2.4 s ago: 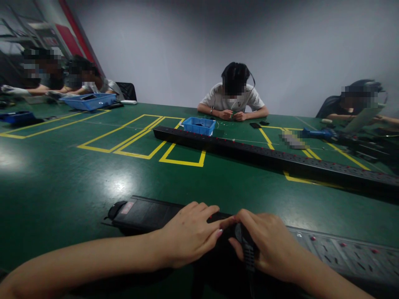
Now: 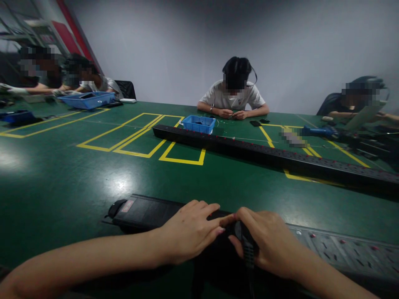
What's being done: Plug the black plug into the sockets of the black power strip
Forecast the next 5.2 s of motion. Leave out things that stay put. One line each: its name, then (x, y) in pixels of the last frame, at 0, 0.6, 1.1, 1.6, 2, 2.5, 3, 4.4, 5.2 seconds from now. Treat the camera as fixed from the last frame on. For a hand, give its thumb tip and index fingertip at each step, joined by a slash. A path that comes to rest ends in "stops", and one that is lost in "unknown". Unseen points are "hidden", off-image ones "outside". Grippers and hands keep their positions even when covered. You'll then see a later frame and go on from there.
black plug with cord: (245, 237) (286, 244) (244, 220) (217, 230) (216, 235) (238, 239) (248, 239) stops
long black power strip with label: (265, 239) (266, 240) (275, 249) (267, 249) (268, 254) (276, 250) stops
left hand: (221, 231)/(237, 215) (221, 231)/(238, 215) (214, 264)/(215, 199) (207, 255)/(214, 205) (208, 252)/(217, 209) (228, 259)/(230, 215) (224, 253)/(242, 209) (228, 249)/(241, 210) (232, 249)/(241, 211)
right hand: (237, 235)/(234, 224) (256, 227)/(258, 220) (236, 217)/(241, 208) (211, 219)/(214, 219) (210, 228)/(213, 220) (233, 234)/(231, 231) (241, 235)/(237, 230) stops

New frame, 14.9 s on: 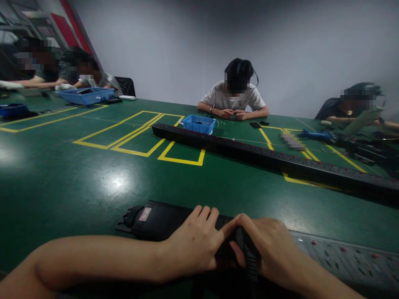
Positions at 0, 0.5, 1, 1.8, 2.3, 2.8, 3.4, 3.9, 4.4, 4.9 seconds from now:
black plug with cord: (246, 245) (296, 234) (237, 233) (217, 236) stops
long black power strip with label: (278, 257) (281, 258) (286, 261) (263, 247) (258, 245) stops
left hand: (227, 252)/(241, 214) (233, 259)/(244, 212) (220, 262)/(217, 201) (217, 256)/(219, 200) (213, 246)/(219, 202) (212, 244)/(216, 202) (194, 234)/(194, 204) (196, 262)/(204, 237) (205, 275)/(210, 247) (205, 277)/(210, 247)
right hand: (240, 238)/(237, 230) (278, 219)/(274, 214) (227, 229)/(233, 225) (209, 246)/(207, 218) (210, 234)/(209, 219) (212, 232)/(209, 214) (210, 236)/(211, 222) (213, 233)/(210, 218) (223, 234)/(210, 216) (214, 232)/(210, 218)

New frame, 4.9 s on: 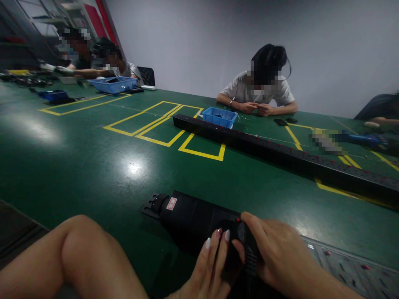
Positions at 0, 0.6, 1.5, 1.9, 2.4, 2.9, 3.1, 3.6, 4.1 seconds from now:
left hand: (231, 279)/(237, 249) (220, 275)/(235, 267) (226, 298)/(228, 271) (224, 293)/(235, 275) (225, 298)/(235, 276) (224, 298)/(234, 276) (225, 298)/(231, 276) (225, 297)/(233, 281) (227, 298)/(234, 277)
right hand: (246, 236)/(240, 220) (247, 234)/(239, 218) (245, 231)/(239, 219) (243, 231)/(238, 219) (247, 229)/(239, 220) (245, 229)/(238, 220) (245, 233)/(230, 224) (240, 237)/(228, 231) (239, 239)/(227, 234)

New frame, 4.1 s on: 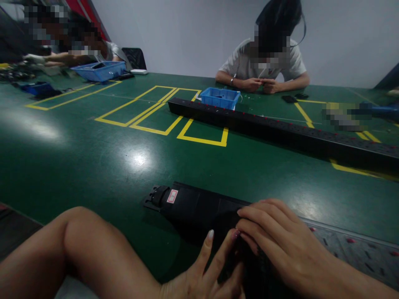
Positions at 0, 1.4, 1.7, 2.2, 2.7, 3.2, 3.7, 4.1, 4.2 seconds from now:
left hand: (239, 288)/(246, 268) (239, 286)/(240, 264) (235, 282)/(234, 261) (234, 280)/(235, 266) (232, 281)/(234, 267) (233, 279)/(233, 260) (235, 281)/(234, 260) (235, 276)/(238, 266) (236, 277)/(238, 266)
right hand: (251, 234)/(236, 227) (250, 227)/(240, 218) (254, 227)/(246, 214) (251, 226)/(246, 215) (252, 227)/(245, 213) (250, 228)/(246, 215) (245, 233)/(246, 213) stops

